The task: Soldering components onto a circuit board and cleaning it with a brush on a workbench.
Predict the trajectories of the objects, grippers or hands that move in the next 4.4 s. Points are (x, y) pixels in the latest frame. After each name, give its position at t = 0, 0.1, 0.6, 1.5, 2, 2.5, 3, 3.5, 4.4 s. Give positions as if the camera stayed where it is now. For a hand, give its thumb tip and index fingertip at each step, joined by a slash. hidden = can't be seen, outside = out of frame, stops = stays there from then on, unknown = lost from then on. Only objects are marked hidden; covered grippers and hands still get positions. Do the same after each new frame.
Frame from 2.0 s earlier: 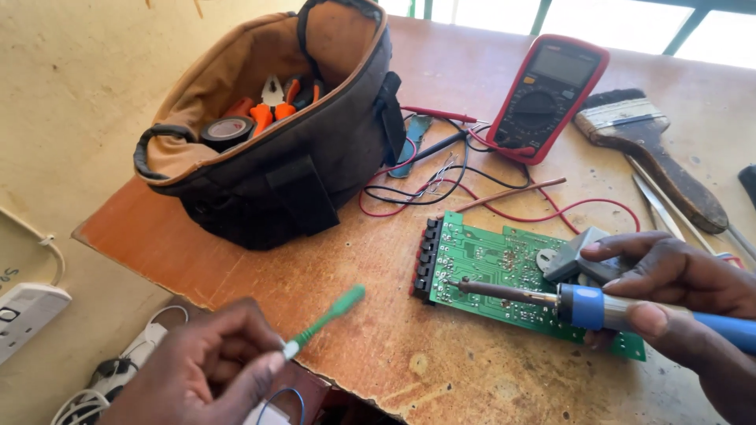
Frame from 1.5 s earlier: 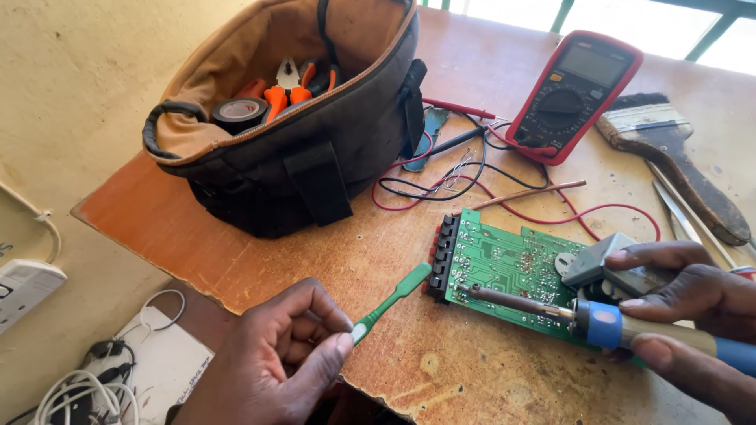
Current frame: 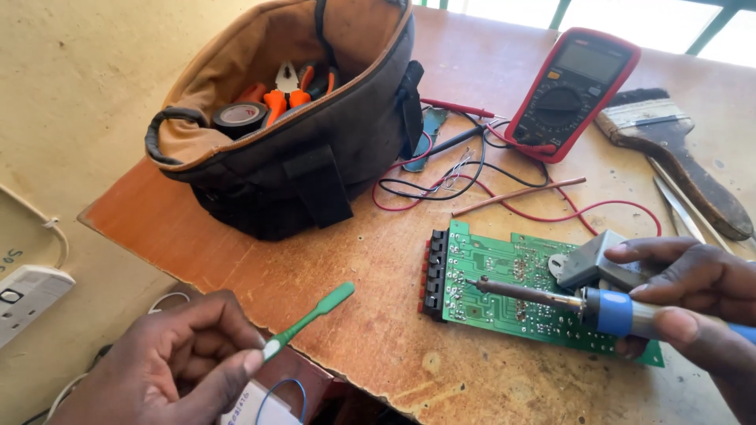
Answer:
green toothbrush: (281, 340) (300, 324) (385, 275) (450, 235) (443, 230) (449, 232) (438, 245) (460, 282) (361, 355)
blue-handled soldering iron: (614, 313) (613, 321) (619, 220) (620, 212) (605, 225) (605, 232) (611, 254) (603, 259) (637, 248)
green circuit board with transformer: (541, 292) (541, 292) (541, 292) (570, 281) (566, 279) (562, 278) (562, 290) stops
left hand: (266, 358)/(255, 363) (286, 345)/(275, 345) (371, 294)/(382, 286) (456, 269)/(470, 276) (460, 254)/(463, 272) (443, 239)/(437, 283) (428, 257)/(424, 261) (447, 303)/(466, 284) (347, 373)/(373, 351)
right hand: (667, 322)/(644, 305) (665, 323)/(638, 307) (669, 251)/(641, 201) (665, 167)/(650, 198) (646, 189)/(633, 212) (642, 202)/(631, 212) (647, 246)/(645, 244) (641, 248)/(639, 255) (678, 222)/(679, 229)

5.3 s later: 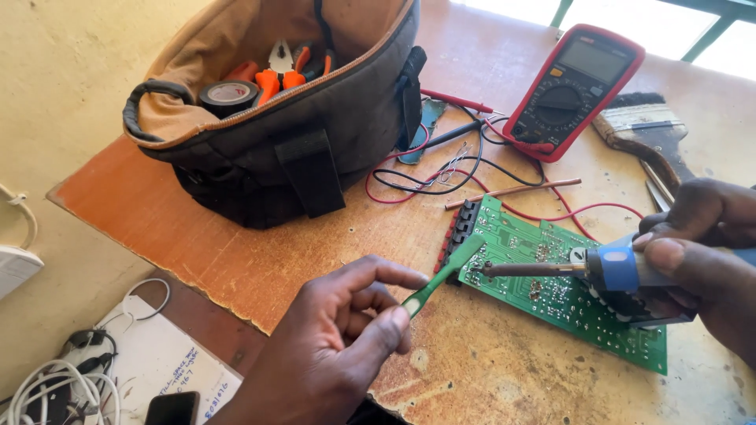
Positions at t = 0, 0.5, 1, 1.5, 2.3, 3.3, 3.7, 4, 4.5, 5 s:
green toothbrush: (422, 295) (450, 285) (398, 354) (400, 351) (430, 234) (430, 236) (430, 238) (432, 270) (331, 328) (400, 287)
blue-handled soldering iron: (619, 268) (616, 274) (602, 250) (604, 247) (600, 226) (594, 252) (597, 265) (590, 266) (608, 254) (612, 258)
green circuit board with transformer: (555, 281) (555, 281) (555, 281) (555, 281) (545, 271) (543, 271) (551, 275) (543, 284) stops
left hand: (406, 314)/(431, 292) (441, 295)/(462, 290) (377, 367)/(402, 370) (374, 362)/(403, 372) (453, 283)/(449, 278) (452, 282)/(441, 282) (458, 284)/(442, 287) (418, 275)/(416, 299) (319, 341)/(311, 354) (385, 299)/(409, 272)
right hand: (653, 249)/(675, 261) (651, 258)/(667, 269) (645, 219)/(666, 246) (655, 216)/(647, 231) (653, 188)/(618, 204) (631, 249)/(613, 229) (620, 268)/(619, 258) (615, 264)/(612, 258) (644, 245)/(640, 244) (651, 248)/(643, 246)

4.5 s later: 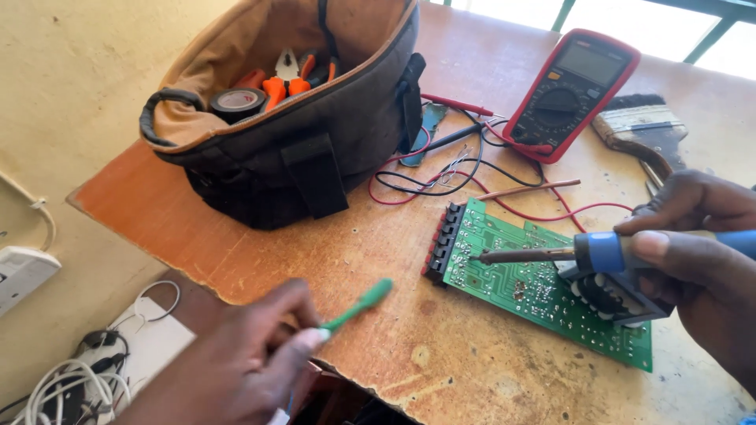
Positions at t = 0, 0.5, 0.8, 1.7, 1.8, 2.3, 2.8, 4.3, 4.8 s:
green toothbrush: (333, 325) (399, 283) (428, 285) (431, 280) (433, 276) (426, 294) (333, 369) (437, 228) (438, 229)
blue-handled soldering iron: (605, 251) (610, 256) (599, 258) (593, 275) (592, 276) (590, 273) (581, 261) hidden hidden
green circuit board with transformer: (541, 281) (541, 281) (541, 281) (541, 281) (541, 281) (541, 281) (541, 281) (511, 281) (509, 284)
left hand: (322, 336)/(314, 350) (385, 295)/(408, 269) (419, 298)/(444, 269) (422, 290)/(426, 287) (422, 285)/(417, 293) (412, 306)/(407, 319) (326, 383)/(305, 389) (426, 236)/(427, 241) (426, 237)/(426, 243)
right hand: (639, 241)/(636, 242) (647, 245)/(640, 244) (638, 249)/(626, 247) (617, 278)/(621, 274) (615, 278)/(620, 275) (619, 269)/(620, 264) (617, 263)/(612, 255) unknown

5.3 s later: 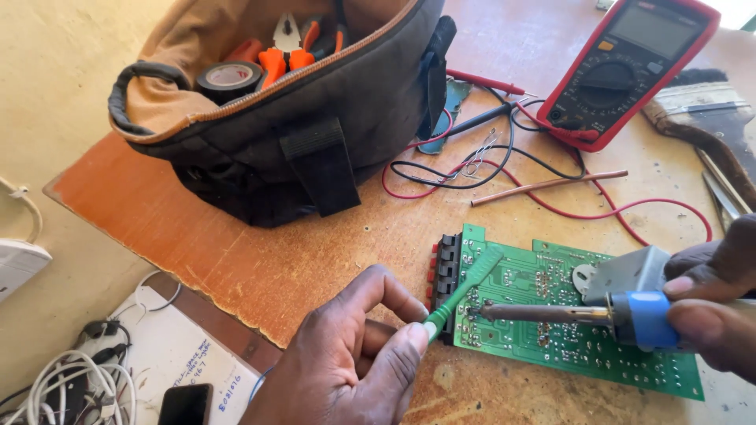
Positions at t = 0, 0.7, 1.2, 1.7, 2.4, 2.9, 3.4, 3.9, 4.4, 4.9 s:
green toothbrush: (438, 319) (408, 343) (329, 351) (388, 332) (413, 327) (419, 330) (347, 411) (372, 333) (413, 307) (412, 324)
blue-handled soldering iron: (651, 319) (675, 306) (645, 317) (640, 316) (636, 294) (629, 312) (644, 290) (636, 303) (630, 313) (612, 310)
left hand: (422, 336)/(423, 341) (388, 359)/(375, 365) (313, 366)/(308, 368) (374, 340)/(370, 346) (399, 345)/(442, 295) (405, 344)/(426, 314) (335, 422)/(320, 416) (357, 345)/(352, 345) (402, 318)/(401, 319) (397, 339)/(396, 337)
right hand: (690, 308)/(687, 289) (701, 277)/(698, 271) (674, 273)/(683, 315) (666, 293)/(678, 319) (656, 259)/(676, 276) (649, 299)/(661, 294) (699, 255)/(703, 261) (677, 258)/(687, 278) (657, 294)/(686, 290) (633, 297)/(666, 305)

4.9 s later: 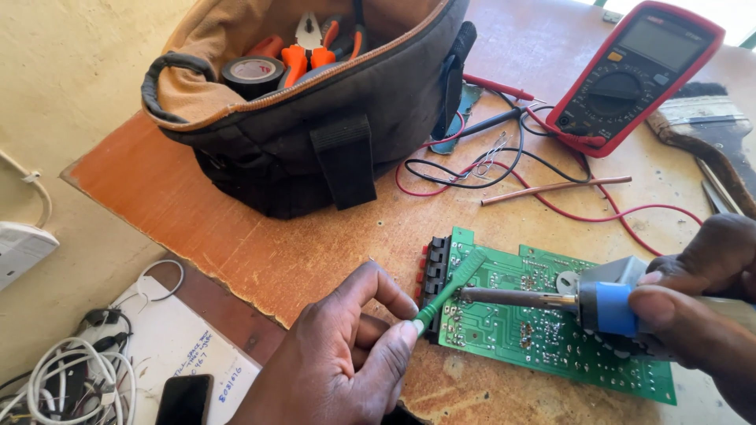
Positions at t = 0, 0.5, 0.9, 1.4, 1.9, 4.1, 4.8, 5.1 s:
green toothbrush: (426, 315) (352, 348) (431, 251) (529, 223) (527, 146) (545, 160) stops
blue-handled soldering iron: (615, 308) (647, 289) (651, 279) (751, 242) outside outside stops
green circuit board with transformer: (545, 313) (545, 313) (545, 321) (633, 302) (638, 300) (631, 295) (669, 277) (667, 287)
left hand: (412, 329)/(410, 327) (349, 374)/(347, 351) (444, 367)/(454, 245) (536, 343)/(531, 222) (559, 185)/(555, 137) (512, 334)/(571, 219) (582, 340)/(605, 191) (566, 310)/(575, 245)
right hand: (637, 296)/(667, 305) (684, 274)/(681, 262) outside/(705, 259) outside outside outside (602, 336)/(626, 205) (617, 352)/(627, 213)

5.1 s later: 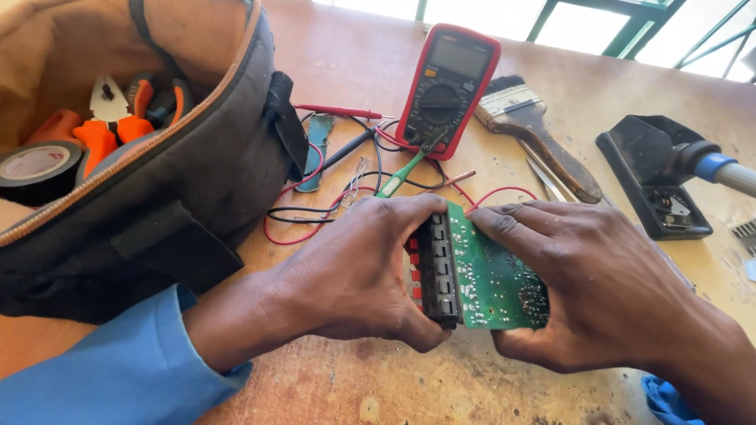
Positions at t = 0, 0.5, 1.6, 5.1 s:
blue-handled soldering iron: (712, 166) (712, 166) (712, 166) (623, 173)
left hand: (439, 329)/(433, 262) (427, 324)/(448, 231) (459, 335)/(437, 258) (440, 349)/(434, 241)
right hand: (496, 339)/(470, 215) (470, 339)/(471, 218) (478, 336)/(471, 218) (683, 118)/(656, 138)

